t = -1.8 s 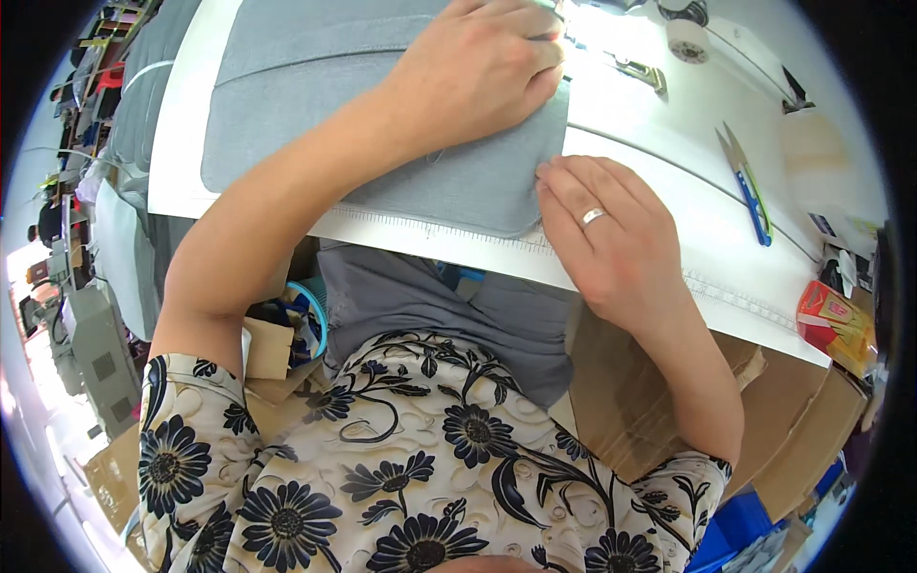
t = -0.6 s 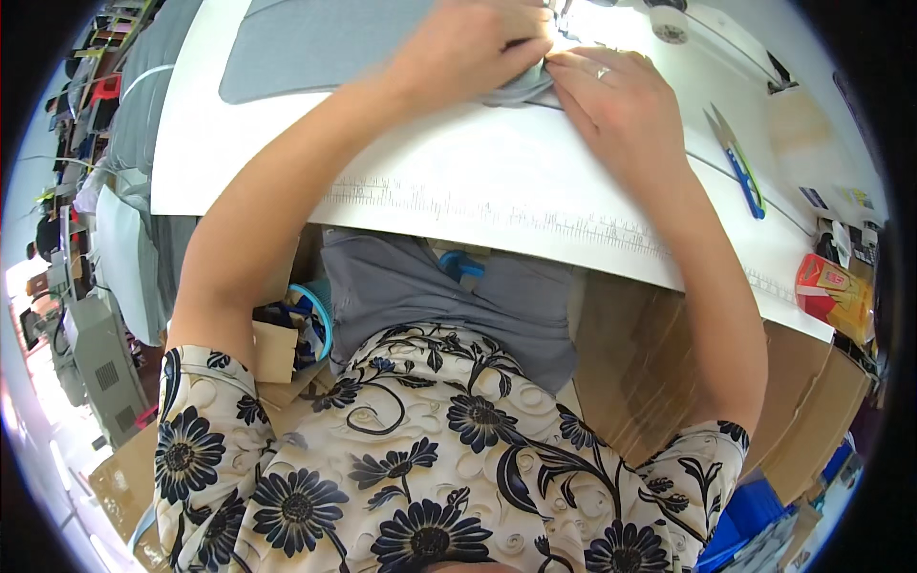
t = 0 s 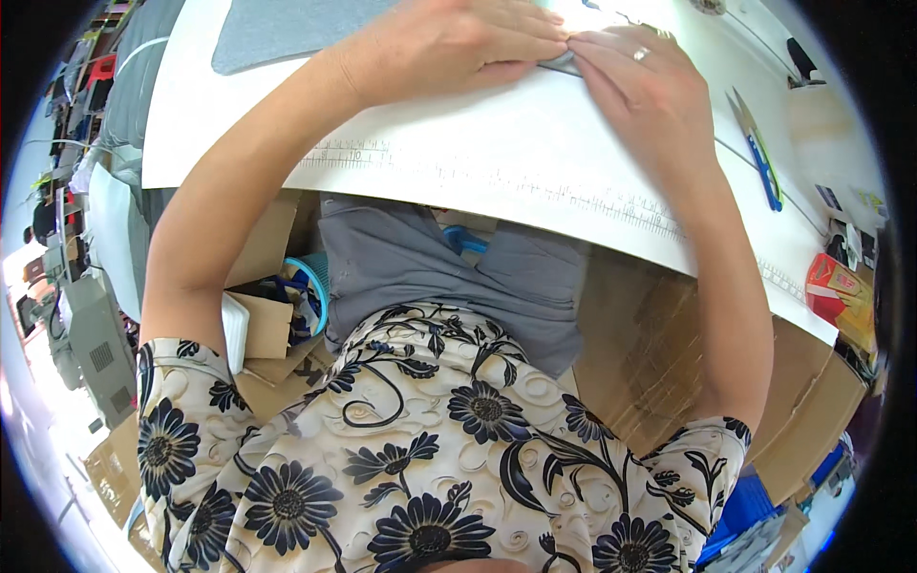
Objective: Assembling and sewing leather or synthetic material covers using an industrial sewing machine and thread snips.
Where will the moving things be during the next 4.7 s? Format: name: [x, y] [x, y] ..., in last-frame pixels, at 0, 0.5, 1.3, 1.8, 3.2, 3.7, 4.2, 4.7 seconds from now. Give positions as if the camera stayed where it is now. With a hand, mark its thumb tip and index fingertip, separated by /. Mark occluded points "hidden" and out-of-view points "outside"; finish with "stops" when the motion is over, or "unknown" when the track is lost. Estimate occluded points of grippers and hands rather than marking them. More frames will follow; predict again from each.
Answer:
grey fabric cover panel: [358, 14] outside [350, 58] [333, 32] [386, 135] [418, 177] [421, 193] [428, 144]
left hand: [530, 62]/[560, 39] [528, 28]/[557, 10] outside [546, 28]/[556, 10] [583, 50]/[571, 24] [622, 65]/[575, 38] [633, 73]/[588, 34] [591, 4]/outside
right hand: [593, 68]/[580, 49] [602, 50]/[581, 27] [618, 47]/[588, 14] [611, 53]/[585, 28] [620, 68]/[600, 43] [649, 91]/[640, 68] [665, 253]/[659, 234] [633, 57]/[609, 34]

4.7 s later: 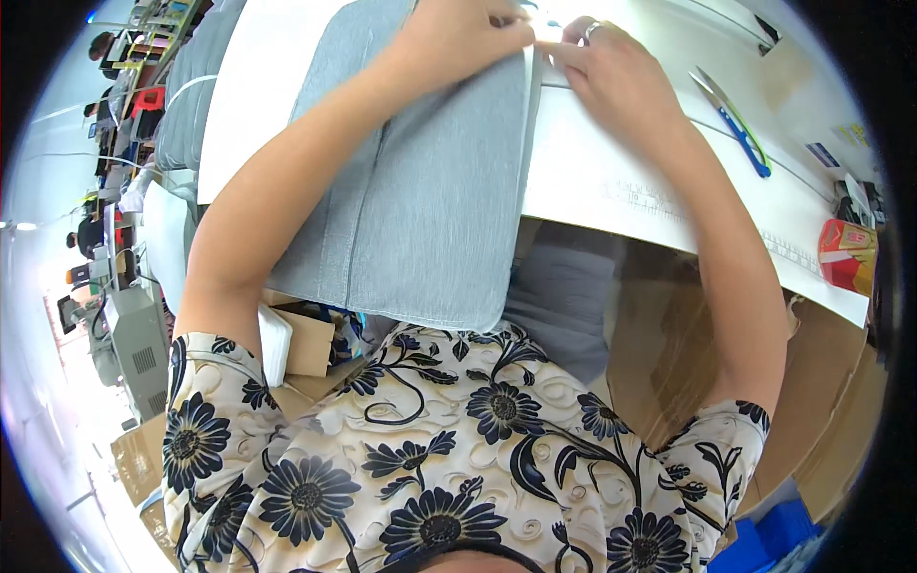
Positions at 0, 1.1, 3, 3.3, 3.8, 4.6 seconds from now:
grey fabric cover panel: [411, 165] [399, 199] [303, 191] [311, 194] [335, 162] [338, 165]
left hand: [516, 28]/[497, 29] [537, 67]/[508, 42] [403, 113]/[440, 71] [410, 96]/[448, 58] [472, 95]/[478, 62] [481, 68]/[479, 61]
right hand: [569, 63]/[546, 48] [528, 197]/[526, 159] [477, 97]/[491, 89] [469, 78]/[490, 79] [529, 71]/[505, 55] [536, 81]/[507, 67]

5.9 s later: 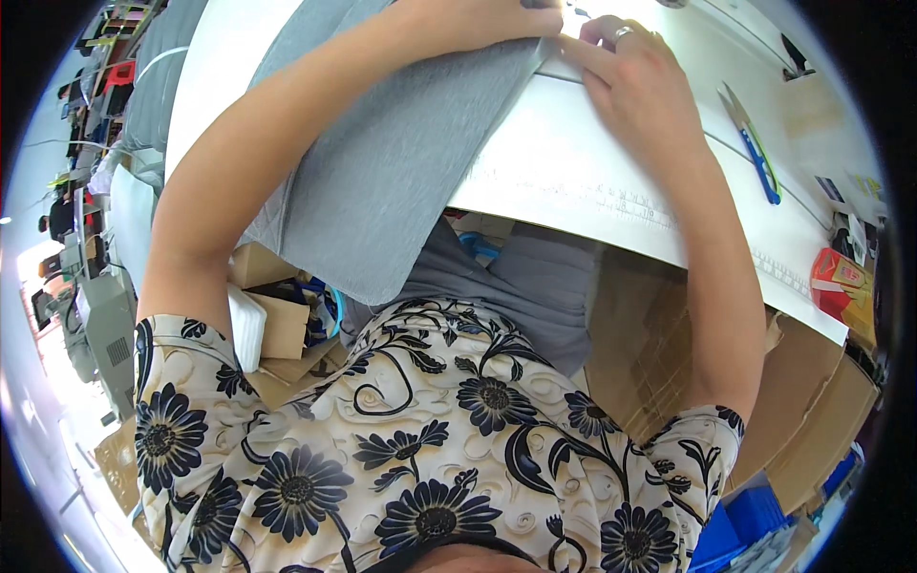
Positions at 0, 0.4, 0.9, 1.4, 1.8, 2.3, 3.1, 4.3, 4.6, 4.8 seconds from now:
grey fabric cover panel: [380, 129] [376, 140] [394, 188] [401, 193] [403, 175] [396, 191] [445, 180] [459, 184] [471, 189] [448, 186]
left hand: [553, 16]/[531, 9] [557, 30]/[532, 23] [583, 78]/[558, 64] [542, 153]/[514, 113] [541, 83]/[533, 55] [554, 94]/[551, 61] [583, 69]/[564, 49] [568, 160]/[574, 121] [599, 160]/[610, 124] [618, 149]/[623, 114]
right hand: [591, 62]/[568, 41] [586, 81]/[560, 61] [607, 123]/[587, 99] [530, 291]/[526, 268] [478, 235]/[453, 250] [585, 159]/[578, 144] [620, 124]/[611, 105] [603, 270]/[608, 256] [627, 203]/[618, 178] [636, 208]/[626, 185]

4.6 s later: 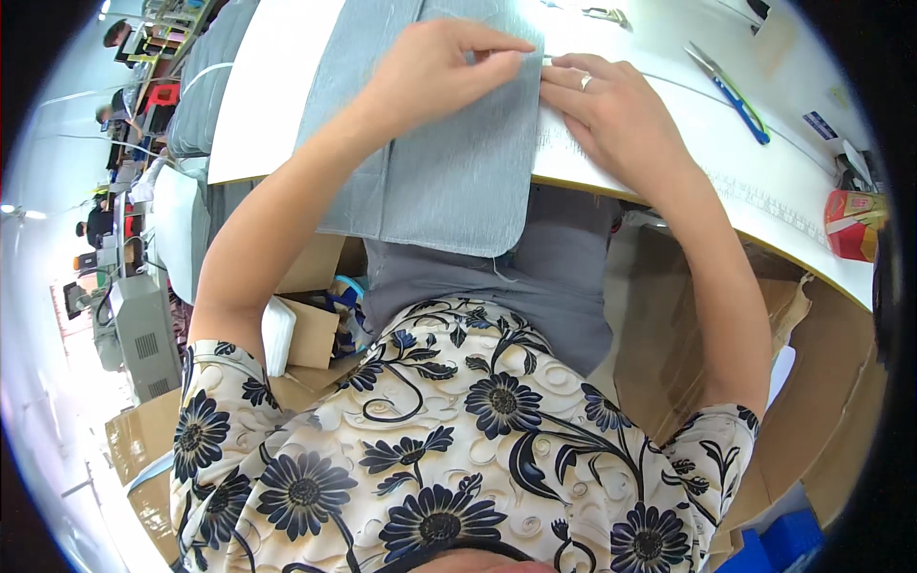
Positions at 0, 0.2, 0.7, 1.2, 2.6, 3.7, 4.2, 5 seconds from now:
grey fabric cover panel: [427, 107] [411, 109] [388, 87] [447, 85] [433, 43] [434, 16] [424, 17] [397, 6]
left hand: [512, 66]/[523, 47] [533, 61]/[534, 40] [475, 33]/[484, 15] [537, 37]/[538, 17] [520, 43]/[522, 27] [526, 21]/[521, 12] [519, 44]/[520, 20] [491, 23]/[499, 1]
right hand: [560, 105]/[547, 88] [568, 106]/[551, 88] [522, 63]/[498, 45] [581, 66]/[566, 52] [567, 79]/[541, 64] [568, 32]/[545, 19] [562, 35]/[541, 23] [550, 8]/outside

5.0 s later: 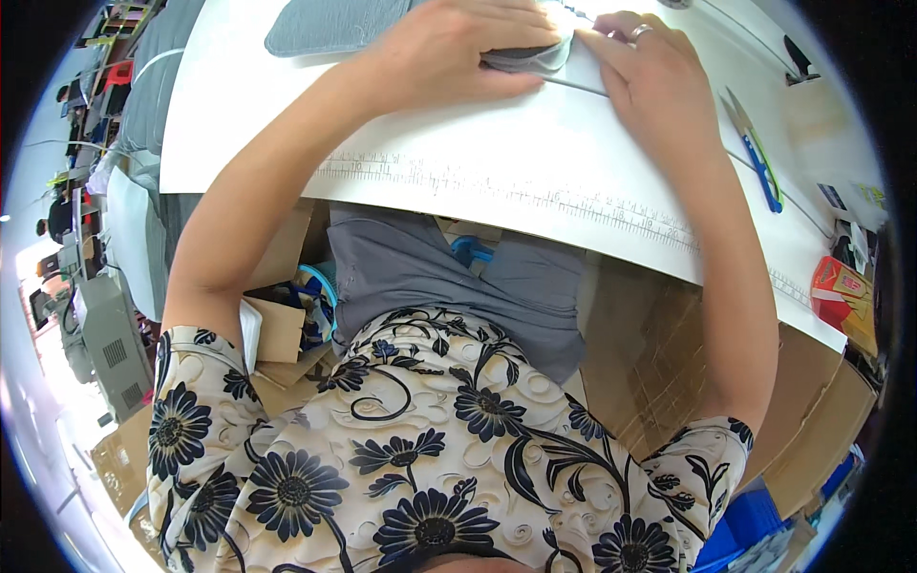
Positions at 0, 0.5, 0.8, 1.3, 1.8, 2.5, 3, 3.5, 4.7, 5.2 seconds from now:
grey fabric cover panel: [394, 14] [390, 20] [388, 27] [375, 37] [354, 34] [374, 74] [416, 108] [232, 168] [244, 183] [304, 220]
blue-handled thread snips: [755, 152] [755, 152] [755, 152] [755, 152] [755, 152] [755, 152] [755, 152] [740, 120] [768, 205] [768, 205]
left hand: [531, 67]/[551, 38] [518, 51]/[524, 32] [520, 65]/[539, 42] [500, 69]/[522, 48] [504, 39]/[520, 24] [528, 43]/[516, 43] [561, 22]/[541, 18] [291, 251]/[292, 215] [207, 263]/[231, 245] [241, 281]/[277, 289]
right hand: [609, 56]/[584, 32] [569, 62]/[566, 41] [577, 57]/[568, 41] [557, 71]/[549, 55] [577, 64]/[562, 46] [596, 50]/[584, 40] [602, 53]/[594, 41] [710, 131]/[714, 100] [420, 207]/[388, 154] [374, 223]/[357, 170]

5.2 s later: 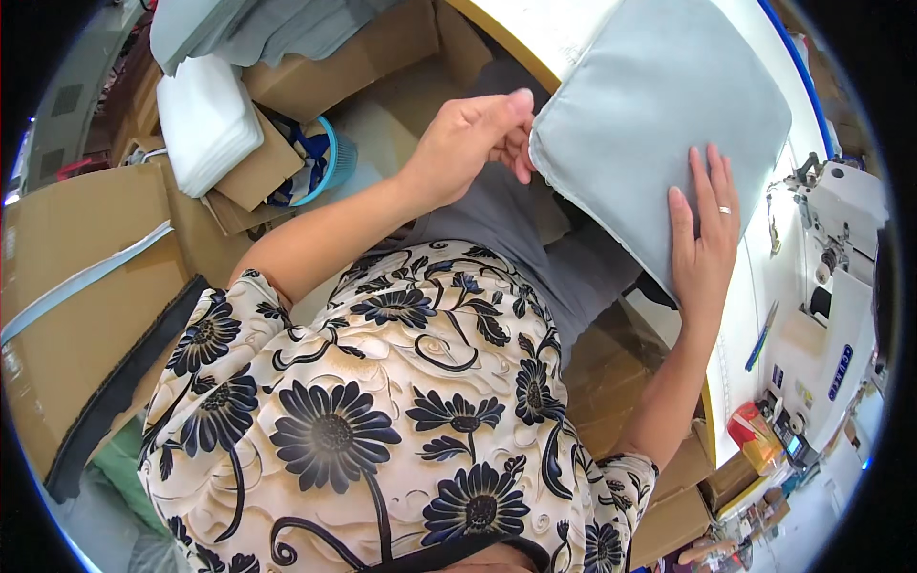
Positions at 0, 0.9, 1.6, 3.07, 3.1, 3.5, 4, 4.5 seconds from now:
grey fabric cover panel: [659, 143] [655, 120] [685, 161] [631, 134] [633, 145] [650, 169] [680, 179] [680, 156]
left hand: [529, 105]/[540, 146] [556, 26]/[572, 40] outside [748, 181]/[740, 172] [751, 184]/[742, 174] [739, 201]/[734, 189] [741, 212]/[758, 203] [775, 196]/[783, 180]
right hand: [675, 190]/[691, 153] [703, 152]/[729, 102] [787, 157]/[776, 155] [755, 200]/[757, 176] [756, 201]/[757, 177] [722, 248]/[734, 235] [740, 253]/[750, 228] [772, 239]/[778, 215]

